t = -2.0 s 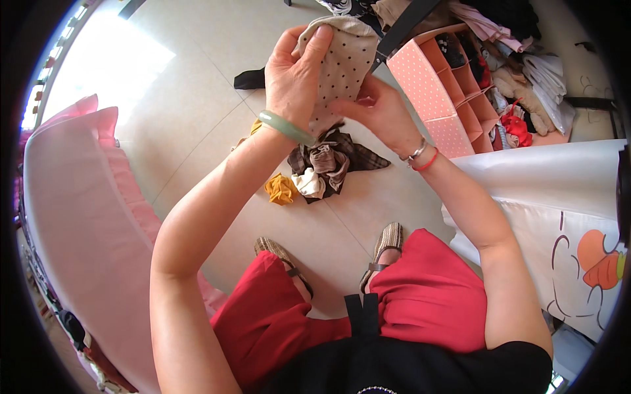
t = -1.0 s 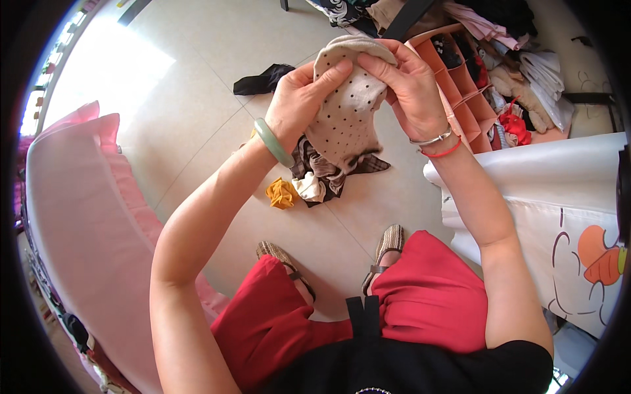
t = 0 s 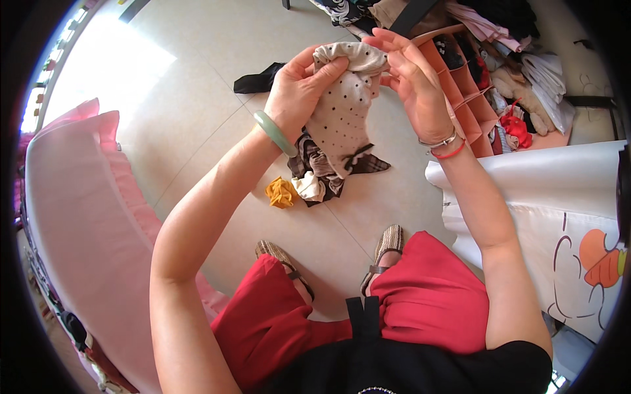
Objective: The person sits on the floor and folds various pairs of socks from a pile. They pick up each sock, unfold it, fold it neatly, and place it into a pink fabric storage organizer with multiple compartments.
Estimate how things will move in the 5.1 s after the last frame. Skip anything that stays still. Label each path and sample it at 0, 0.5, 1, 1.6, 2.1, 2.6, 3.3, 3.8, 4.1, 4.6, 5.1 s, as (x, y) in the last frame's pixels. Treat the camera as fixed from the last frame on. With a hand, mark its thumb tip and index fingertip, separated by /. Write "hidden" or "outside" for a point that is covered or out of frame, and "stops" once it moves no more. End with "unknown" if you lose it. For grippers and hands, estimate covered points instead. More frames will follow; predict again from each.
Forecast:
cream polka-dot pair of socks: (344, 101) (354, 103) (359, 99) (354, 94) (371, 103) (381, 99) (378, 93) (368, 82) (367, 83) (366, 78) (364, 74)
left hand: (345, 61)/(349, 59) (365, 66)/(363, 69) (351, 54)/(358, 71) (354, 58)/(349, 54) (375, 80)/(364, 68) (357, 72)/(350, 57) (356, 75)/(358, 52) (344, 64)/(373, 71) (352, 76)/(358, 74) (350, 69)/(354, 56) (351, 73)/(354, 53)
right hand: (386, 62)/(376, 36) (370, 63)/(370, 48) (373, 66)/(369, 53) (371, 64)/(364, 59) (374, 67)/(370, 45) (380, 68)/(374, 49) (385, 59)/(368, 49) (386, 57)/(377, 38) (380, 64)/(374, 44) (387, 71)/(380, 51) (388, 66)/(375, 52)

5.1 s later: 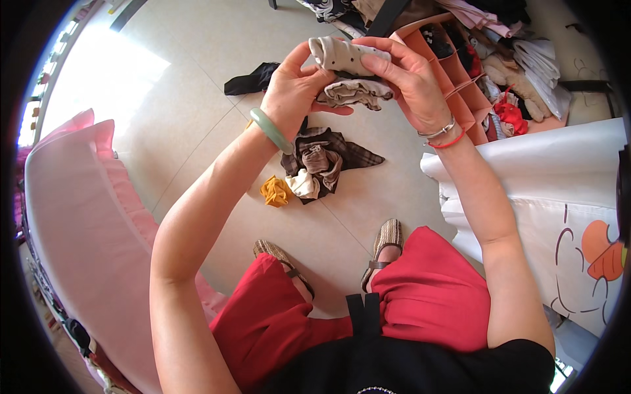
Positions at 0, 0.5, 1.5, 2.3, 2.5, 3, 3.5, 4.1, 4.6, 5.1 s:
cream polka-dot pair of socks: (348, 68) (356, 70) (417, 52) (455, 64) (456, 68) (446, 66) (458, 71) (453, 75) stops
left hand: (334, 67)/(337, 47) (327, 49)/(355, 71) (414, 62)/(414, 49) (462, 86)/(455, 75) (455, 85)/(450, 73) (456, 88)/(450, 75) (470, 96)/(458, 77) (473, 105)/(462, 81) (435, 59)/(436, 61) (307, 63)/(343, 63)
right hand: (370, 57)/(357, 45) (372, 72)/(365, 47) (429, 54)/(431, 38) (458, 69)/(467, 53) (457, 76)/(465, 60) (447, 74)/(453, 60) (456, 76)/(467, 63) (451, 80)/(465, 74) (474, 54)/(460, 52) (441, 68)/(391, 61)

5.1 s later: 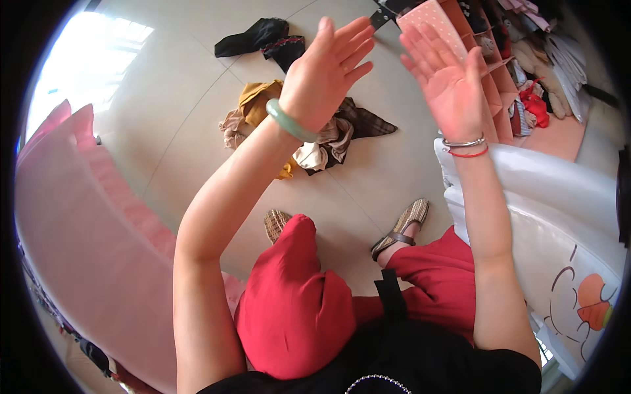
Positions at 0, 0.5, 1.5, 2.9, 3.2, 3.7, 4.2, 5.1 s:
taupe brown stocking socks: (338, 133) (338, 133) (338, 133) (334, 132) (334, 136) (326, 119) (314, 117) (321, 117)
left hand: (325, 21)/(366, 23) (289, 93)/(315, 89) (254, 101)/(257, 90) (315, 162)/(310, 139) (312, 138)/(304, 105) (312, 117)/(309, 104) (315, 123)/(318, 115) (318, 119)/(312, 112)
right hand: (482, 48)/(422, 27) (384, 62)/(341, 74) (321, 55)/(291, 75) (341, 131)/(337, 121) (342, 130)/(338, 122) (334, 110)/(333, 107) (325, 114)/(324, 113) (328, 121)/(327, 103)

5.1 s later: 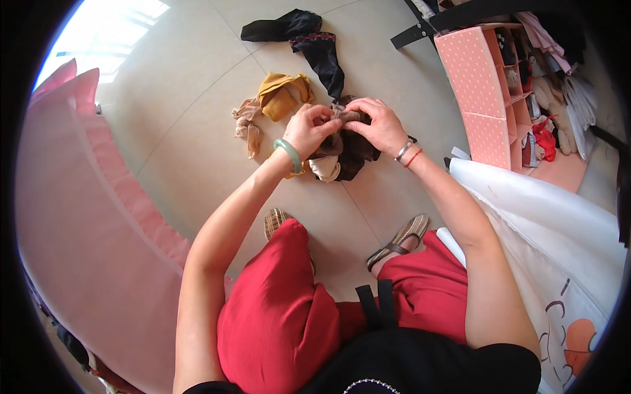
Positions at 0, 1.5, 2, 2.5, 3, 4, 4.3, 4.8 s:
taupe brown stocking socks: (342, 120) (358, 118) (364, 119) (366, 127) (387, 120) (368, 120) (389, 114) (386, 106)
left hand: (338, 121)/(332, 114) (347, 107)/(347, 107) (356, 118)/(355, 113) (362, 108)/(364, 110) (372, 149)/(378, 149) (362, 129)/(367, 118) (371, 166)/(370, 158) (372, 153)/(370, 133)
right hand: (348, 125)/(349, 107) (379, 80)/(376, 66) (389, 72)/(382, 68) (397, 67)/(393, 69) (419, 56)/(413, 64) (391, 89)/(375, 92) (414, 70)/(396, 64) (401, 78)/(386, 66)

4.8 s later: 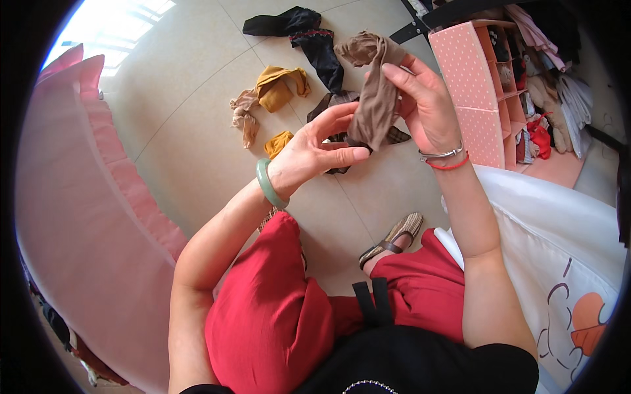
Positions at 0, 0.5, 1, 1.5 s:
taupe brown stocking socks: (378, 91) (361, 98) (339, 81) (355, 95)
left hand: (363, 138)/(363, 120) (341, 103)/(354, 101) (343, 88)/(356, 76) (350, 105)/(356, 79)
right hand: (393, 66)/(379, 56) (370, 102)/(358, 79) (358, 134)/(347, 115) (393, 77)/(382, 73)

